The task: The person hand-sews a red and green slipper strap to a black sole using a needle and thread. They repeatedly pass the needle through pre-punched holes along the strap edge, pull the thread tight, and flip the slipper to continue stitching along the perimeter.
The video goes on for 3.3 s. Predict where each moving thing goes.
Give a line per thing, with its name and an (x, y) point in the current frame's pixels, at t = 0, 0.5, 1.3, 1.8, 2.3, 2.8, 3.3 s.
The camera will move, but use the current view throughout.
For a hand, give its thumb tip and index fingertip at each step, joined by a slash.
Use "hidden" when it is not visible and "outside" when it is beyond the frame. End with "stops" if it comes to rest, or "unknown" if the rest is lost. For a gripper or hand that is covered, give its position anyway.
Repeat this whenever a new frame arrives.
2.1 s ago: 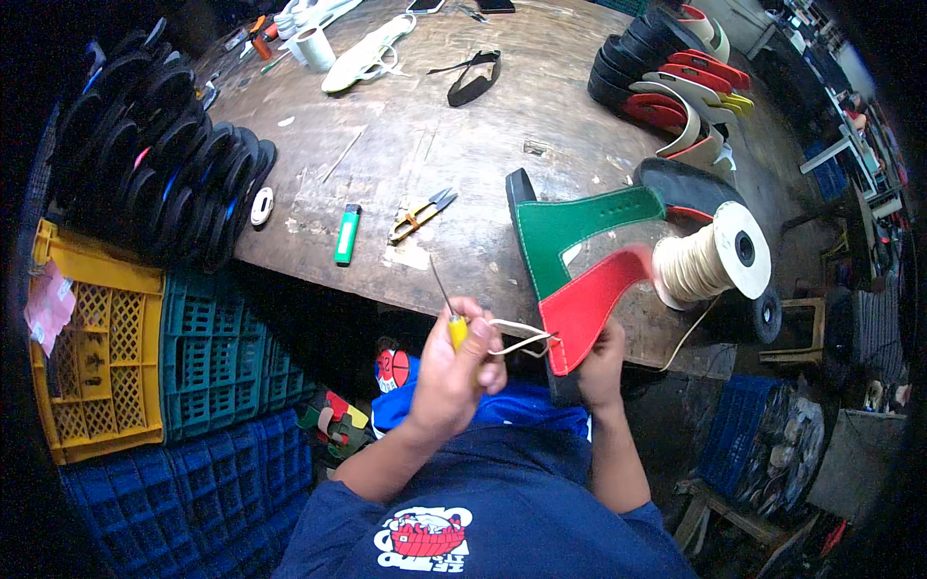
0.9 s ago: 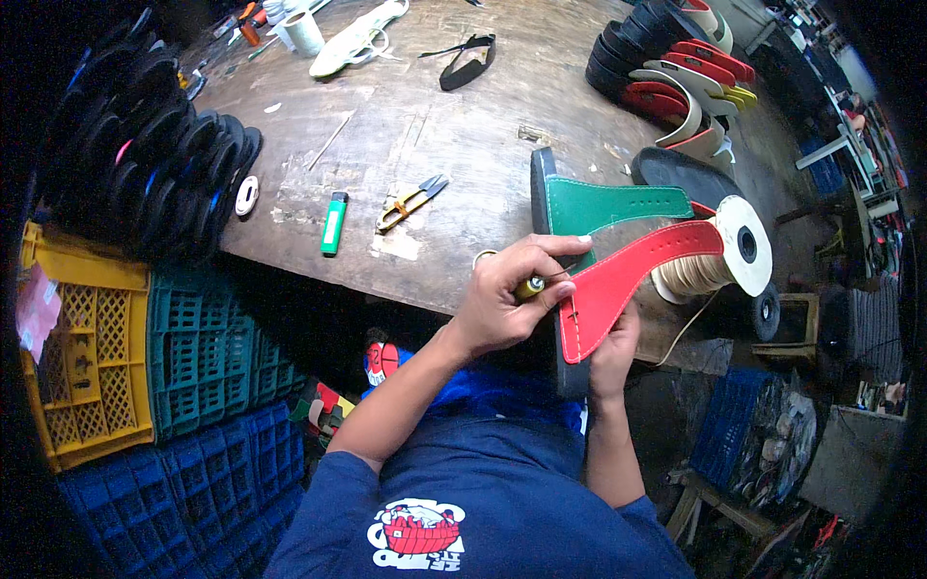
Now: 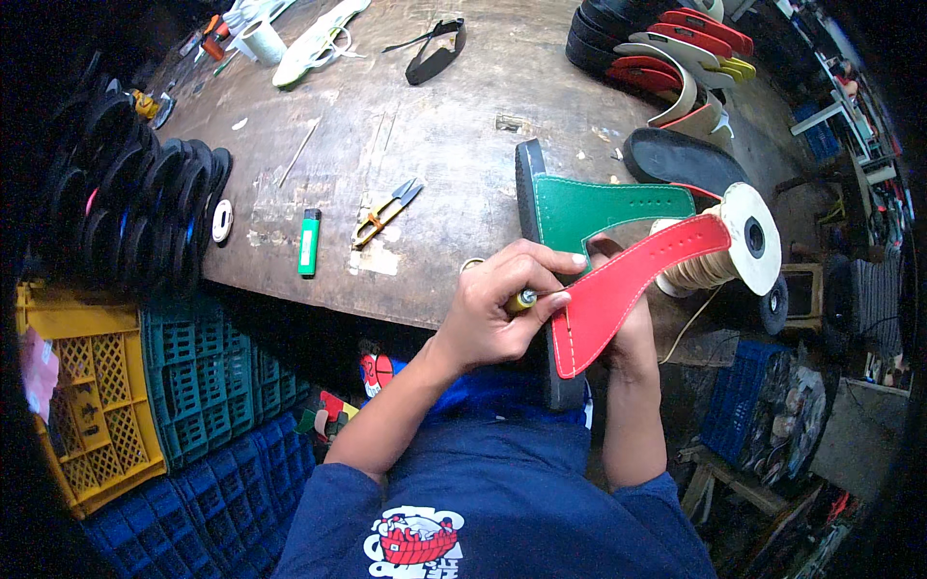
black slipper with red and green straps: (577, 266) (572, 265) (483, 286) (478, 302) (550, 275) (545, 271) (539, 278)
yellow-handled awl: (523, 300) (521, 311) (413, 378) (425, 385) (403, 388) hidden hidden
length of cream thread: (471, 263) (473, 263) (452, 340) (451, 342) (488, 351) (563, 333) (559, 336)
left hand: (567, 297)/(557, 295) (563, 311)/(558, 305) (447, 360)/(431, 343) (445, 375)/(432, 362) (420, 378)/(410, 344) (516, 363)/(557, 317) (502, 373)/(548, 324)
right hand: (581, 275)/(577, 253) (555, 309)/(567, 301) (513, 260)/(511, 252) (502, 327)/(545, 265) (581, 282)/(541, 238) (588, 274)/(541, 263) (580, 285)/(532, 287)

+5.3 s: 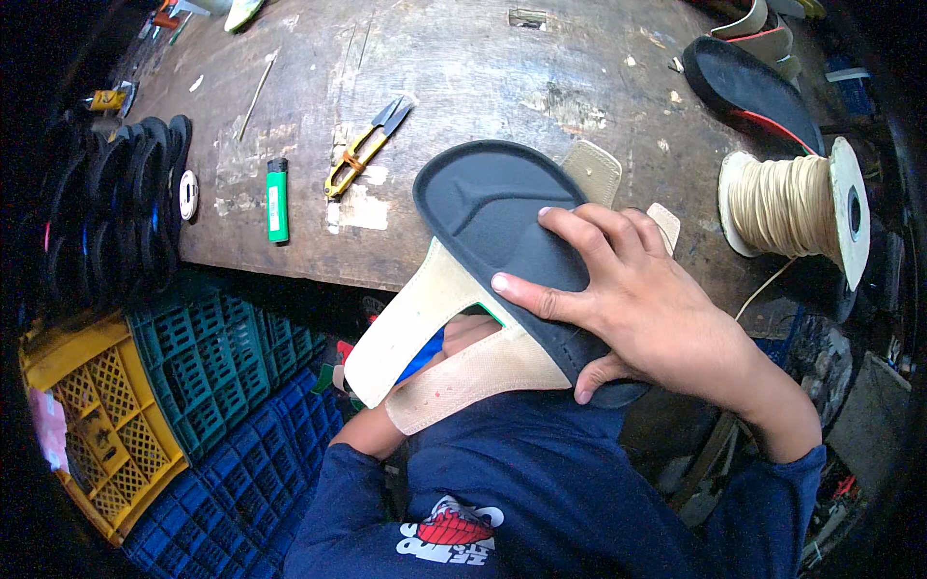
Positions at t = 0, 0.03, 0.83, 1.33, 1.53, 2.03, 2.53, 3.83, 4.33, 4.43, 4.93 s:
black slipper with red and green straps: (521, 268) (521, 268) (582, 300) (565, 253) (546, 256) (536, 230) (526, 243) (541, 222) (615, 192) (612, 192) (614, 202)
yellow-handled awl: hidden hidden (510, 348) (510, 348) (510, 348) hidden hidden (566, 387) (545, 269) (548, 266) (569, 273)
left hand: (579, 322)/(592, 309) (578, 322)/(590, 309) (563, 324)/(582, 287) (527, 303)/(523, 285) (500, 280)/(504, 264) (550, 336)/(552, 317) (540, 352)/(538, 332) (566, 402)/(542, 383) (597, 283)/(577, 270) (596, 275)/(579, 269) (606, 279)/(586, 270)
right hand: (587, 390)/(502, 297) (586, 390)/(502, 297) (642, 308)/(648, 268) (585, 320)/(563, 301) (576, 320)/(555, 298) (610, 290)/(585, 277) (590, 278)/(577, 252) (583, 259)/(576, 222) (606, 262)/(600, 220) (601, 265)/(602, 219) (601, 237)/(600, 212)

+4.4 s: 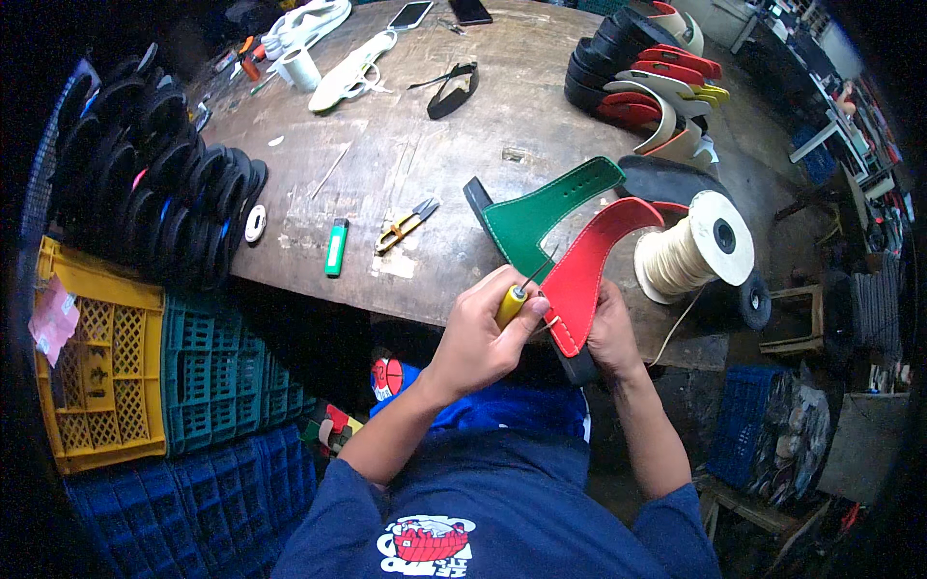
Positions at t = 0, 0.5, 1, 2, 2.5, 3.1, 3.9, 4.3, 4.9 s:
black slipper with red and green straps: (556, 263) (557, 269) (579, 287) (573, 295) (561, 286) (569, 287) (576, 274) (575, 269) (571, 282)
yellow-handled awl: (513, 301) (525, 304) (503, 395) (514, 357) (281, 287) (514, 333) (526, 297) (528, 297) (521, 309)
length of cream thread: (546, 324) (555, 319) (550, 376) (479, 322) (434, 288) (413, 293) (427, 289) (431, 287) (440, 282)
left hand: (542, 304)/(532, 303) (547, 304)/(536, 303) (532, 404)/(532, 396) (546, 353)/(533, 338) (288, 264)/(286, 229) (542, 333)/(534, 324) (567, 300)/(555, 295) (566, 296)/(555, 295) (569, 313)/(551, 308)
right hand: (550, 311)/(551, 283) (553, 299)/(553, 284) (579, 327)/(580, 310) (548, 349)/(555, 334) (557, 325)/(559, 309) (580, 312)/(573, 299) (569, 311)/(568, 302) (580, 265)/(576, 264) (551, 324)/(565, 295)

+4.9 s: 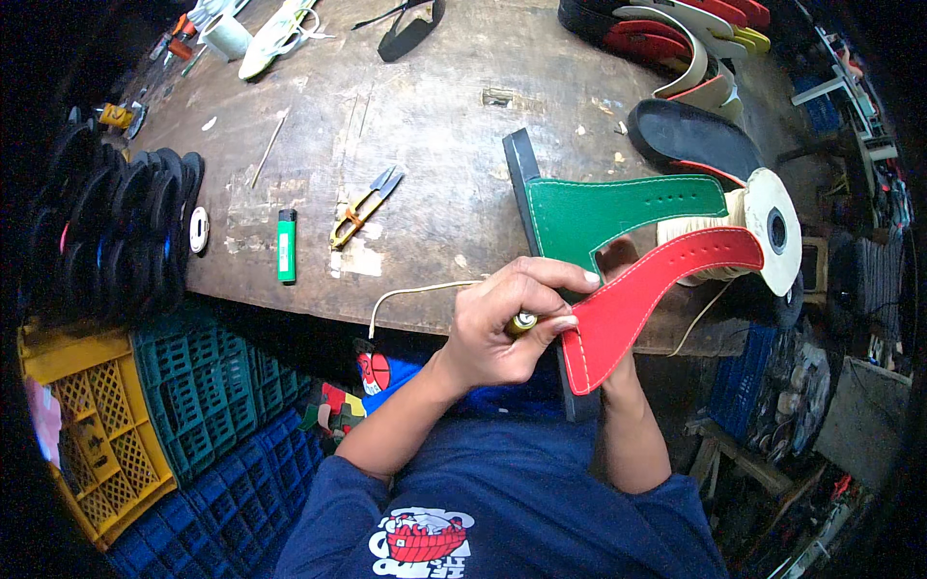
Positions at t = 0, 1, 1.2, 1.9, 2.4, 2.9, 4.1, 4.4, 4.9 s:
black slipper with red and green straps: (579, 261) (462, 283) (486, 292) (474, 292) (547, 256) (540, 260) (494, 292) (476, 304) (478, 300)
yellow-handled awl: (521, 323) (428, 360) (431, 363) (371, 384) hidden hidden hidden hidden hidden
length of cream thread: (413, 289) (457, 331) (462, 336) (434, 348) (544, 337) (557, 331) hidden hidden hidden
left hand: (582, 320)/(560, 315) (445, 344)/(431, 348) (448, 351)/(431, 344) (375, 386)/(366, 361) (484, 394)/(503, 353) (495, 371)/(538, 321) (477, 377)/(498, 342) (490, 363)/(500, 342) (523, 346)/(529, 325)
right hand: (554, 302)/(569, 262) (491, 239)/(496, 228) (492, 279)/(540, 239) (460, 395)/(456, 271) (585, 267)/(543, 208) (582, 270)/(537, 216) (512, 336)/(487, 285) (547, 391)/(477, 290) (549, 399)/(464, 317)

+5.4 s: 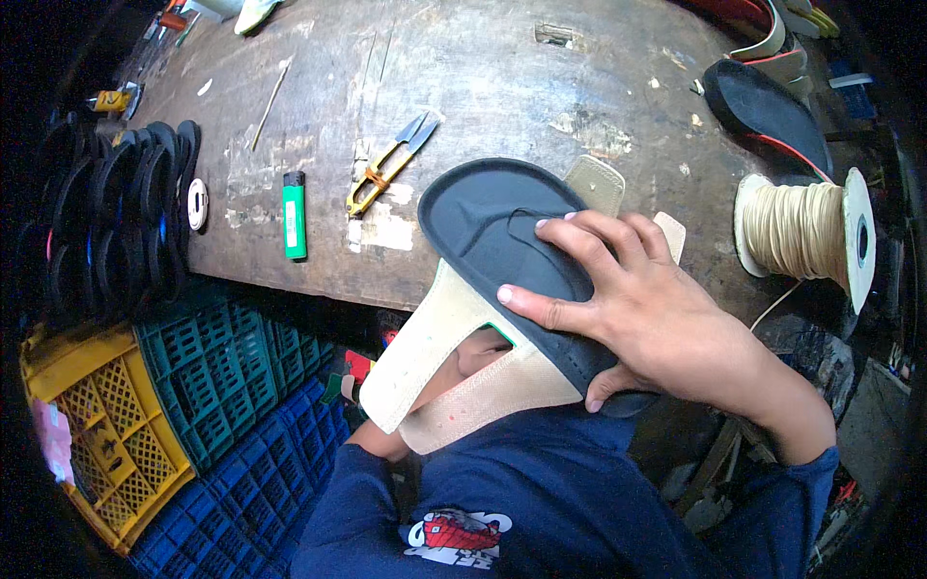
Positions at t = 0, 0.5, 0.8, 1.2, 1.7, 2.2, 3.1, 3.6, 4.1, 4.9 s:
black slipper with red and green straps: (521, 275) (538, 280) (547, 298) (572, 292) (532, 262) (540, 259) (528, 277) (526, 275) (612, 220) (622, 223)
yellow-handled awl: hidden hidden (516, 367) (516, 367) (516, 367) hidden hidden (463, 437) (563, 388) (560, 319)
left hand: (554, 315)/(554, 293) (457, 341)/(454, 318) (452, 278)/(470, 256) (537, 303)/(543, 284) (404, 330)/(393, 328) (536, 351)/(539, 329) (516, 376)/(523, 403) (478, 389)/(482, 425) (601, 365)/(575, 347) (606, 293)/(579, 292)
right hand: (600, 395)/(512, 305) (623, 315)/(631, 306) (648, 342)/(661, 331) (608, 308)/(603, 277) (580, 327)/(548, 304) (603, 326)/(568, 305) (579, 300)/(567, 282) (568, 316)/(560, 285) (605, 288)/(593, 240) (613, 251)/(603, 251)

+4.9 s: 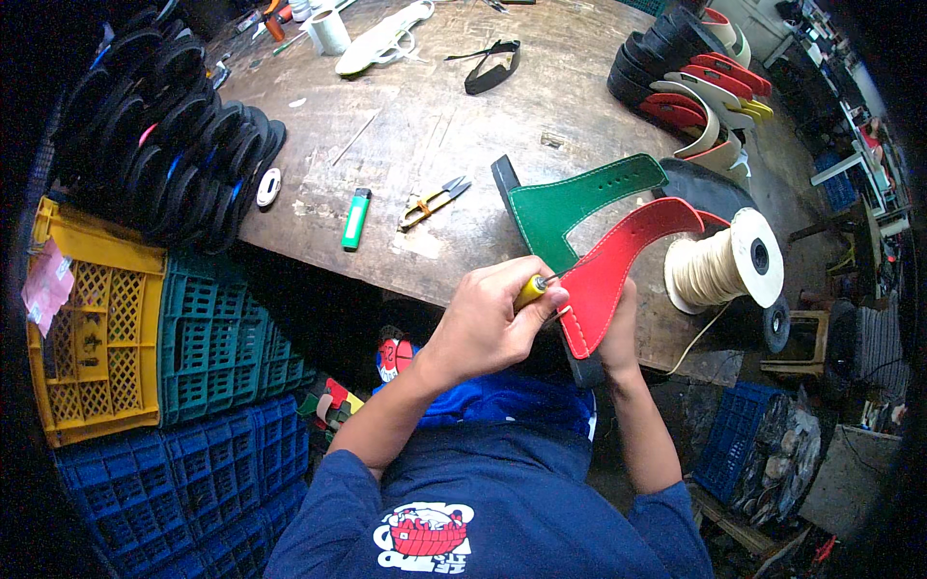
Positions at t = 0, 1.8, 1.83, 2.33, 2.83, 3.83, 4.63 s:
black slipper with red and green straps: (577, 258) (560, 286) (560, 287) (572, 281) (586, 270) (590, 266) (581, 276)
yellow-handled awl: (532, 289) (460, 336) (458, 336) (501, 338) (526, 298) (541, 295) (544, 309)
length of cream thread: (562, 311) (516, 340) (517, 336) (448, 281) (440, 281) (453, 274) (470, 267)
left hand: (562, 292)/(545, 294) (494, 328)/(495, 313) (482, 328)/(489, 312) (541, 348)/(527, 311) (570, 300)/(558, 295) (586, 295)/(563, 293) (580, 316)/(574, 308)
right hand: (572, 283)/(565, 284) (552, 322)/(559, 318) (551, 322)/(557, 316) (571, 307)/(565, 305) (626, 314)/(617, 303) (573, 268)/(580, 251) (550, 287)/(565, 268)

